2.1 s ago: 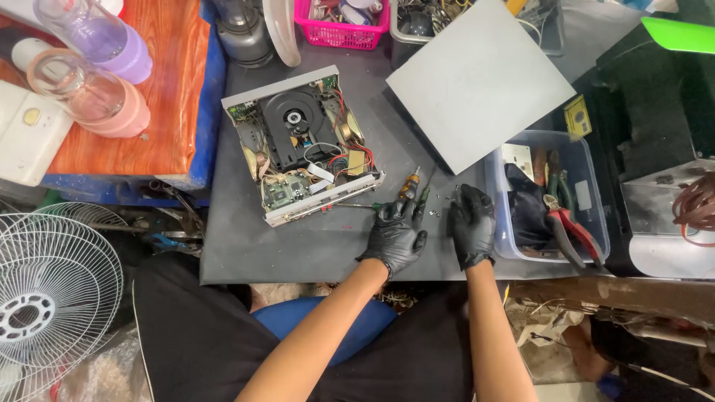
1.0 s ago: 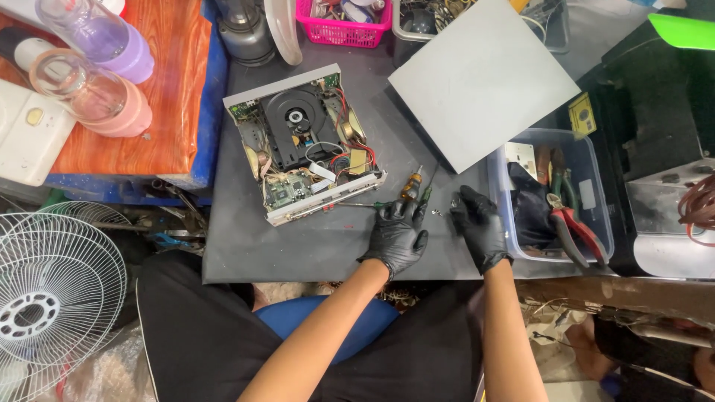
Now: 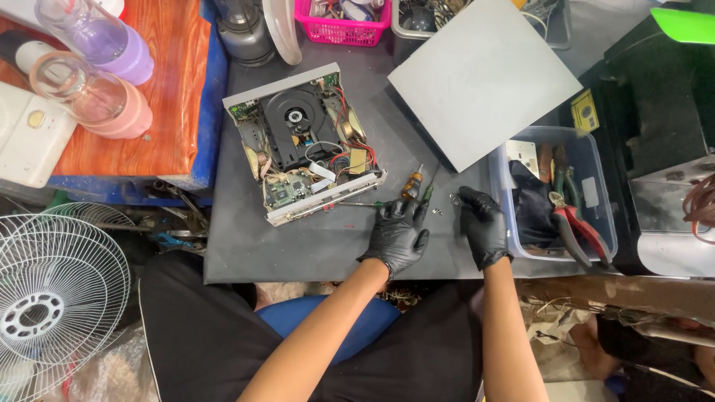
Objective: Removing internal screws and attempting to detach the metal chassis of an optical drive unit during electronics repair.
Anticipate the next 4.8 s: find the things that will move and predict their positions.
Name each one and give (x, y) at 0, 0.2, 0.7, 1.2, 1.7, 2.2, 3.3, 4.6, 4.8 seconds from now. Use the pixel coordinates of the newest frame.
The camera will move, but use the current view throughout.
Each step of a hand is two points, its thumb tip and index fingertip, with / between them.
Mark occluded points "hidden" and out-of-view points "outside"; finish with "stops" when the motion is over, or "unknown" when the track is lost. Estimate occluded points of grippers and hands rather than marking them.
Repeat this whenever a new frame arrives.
long screwdriver with dark green handle: (375, 204) (375, 204) (375, 204) (375, 204) (375, 204) (375, 204) (375, 204) (380, 216) (398, 204)
left hand: (425, 235)/(426, 206) (424, 236)/(427, 206) (397, 224)/(402, 198) (293, 224)/(295, 200) (272, 214)/(286, 192) (267, 211)/(278, 191) (318, 212)/(311, 182) (298, 213)/(297, 192) (297, 212)/(297, 192)
right hand: (463, 208)/(458, 196) (457, 204)/(458, 194) (431, 191)/(424, 181) (381, 186)/(382, 160) (377, 183)/(376, 177) (370, 187)/(368, 182) (400, 201)/(396, 187) (373, 221)/(369, 216) (381, 205)/(377, 208)

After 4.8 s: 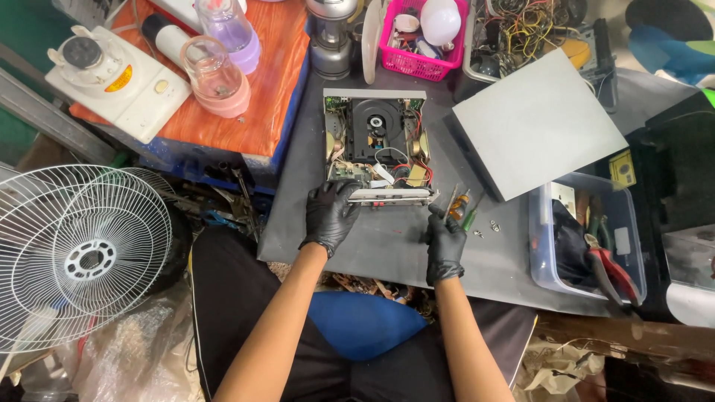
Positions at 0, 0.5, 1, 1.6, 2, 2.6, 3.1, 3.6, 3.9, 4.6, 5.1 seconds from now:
long screwdriver with dark green handle: (445, 218) (435, 206) (433, 207) (405, 194) (405, 186) (405, 187) (412, 175) (400, 168) stops
left hand: (356, 207)/(361, 189) (357, 209)/(361, 190) (374, 204)/(371, 187) (385, 198)/(376, 183) (387, 198)/(380, 175) (386, 198)/(374, 165) (384, 198)/(374, 163) (389, 201)/(371, 157) (383, 188)/(384, 167) (358, 177)/(365, 170) (361, 179)/(367, 180)
right hand: (433, 214)/(429, 217) (418, 199)/(421, 204) (416, 205)/(420, 210) (395, 199)/(399, 181) (395, 196)/(397, 175) (397, 198)/(400, 180) (399, 179)/(404, 177) (382, 178)/(388, 169) (386, 172)/(388, 177) (391, 183)/(397, 182) (390, 179)/(392, 174)

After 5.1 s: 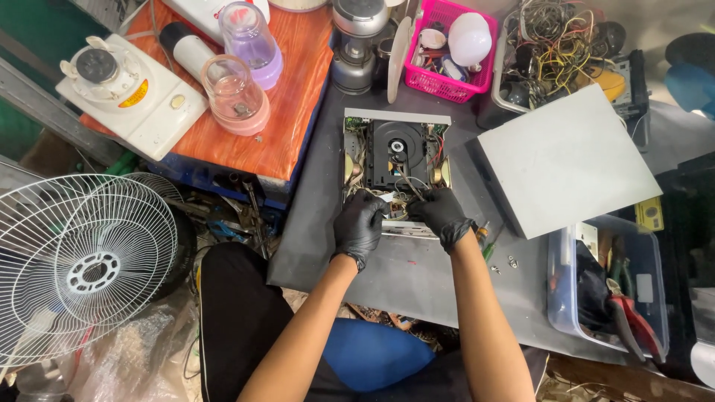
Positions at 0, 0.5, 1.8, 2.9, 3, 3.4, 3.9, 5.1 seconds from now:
left hand: (379, 211)/(385, 212) (389, 214)/(391, 214) stops
right hand: (408, 209)/(409, 202) (409, 214)/(413, 211) (407, 217)/(409, 207) (409, 212)/(414, 208) stops

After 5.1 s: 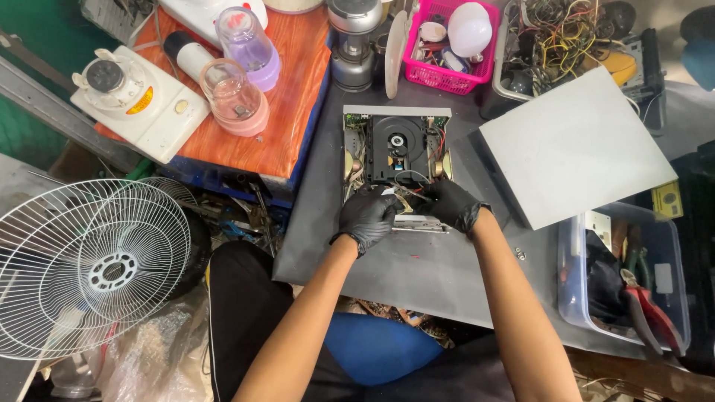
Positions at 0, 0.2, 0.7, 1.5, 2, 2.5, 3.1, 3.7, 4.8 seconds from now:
long screwdriver with dark green handle: (426, 199) (428, 198) (426, 193) (427, 197) (433, 211) (435, 213) (484, 218) (483, 244) (454, 261)
left hand: (391, 210)/(393, 212) (394, 207)/(394, 212) (395, 210)/(390, 213) (402, 208)/(396, 213) (406, 231)/(399, 216) (399, 231)/(396, 216) (402, 230)/(396, 214) (426, 227)/(416, 202) (438, 238)/(442, 220)
right hand: (414, 215)/(413, 207) (415, 213)/(410, 204) (416, 215)/(416, 206) (410, 205)/(417, 211) (420, 232)/(419, 212) (420, 233)/(419, 213) (469, 233)/(469, 211) (475, 253)/(476, 237) (456, 271)/(452, 258)

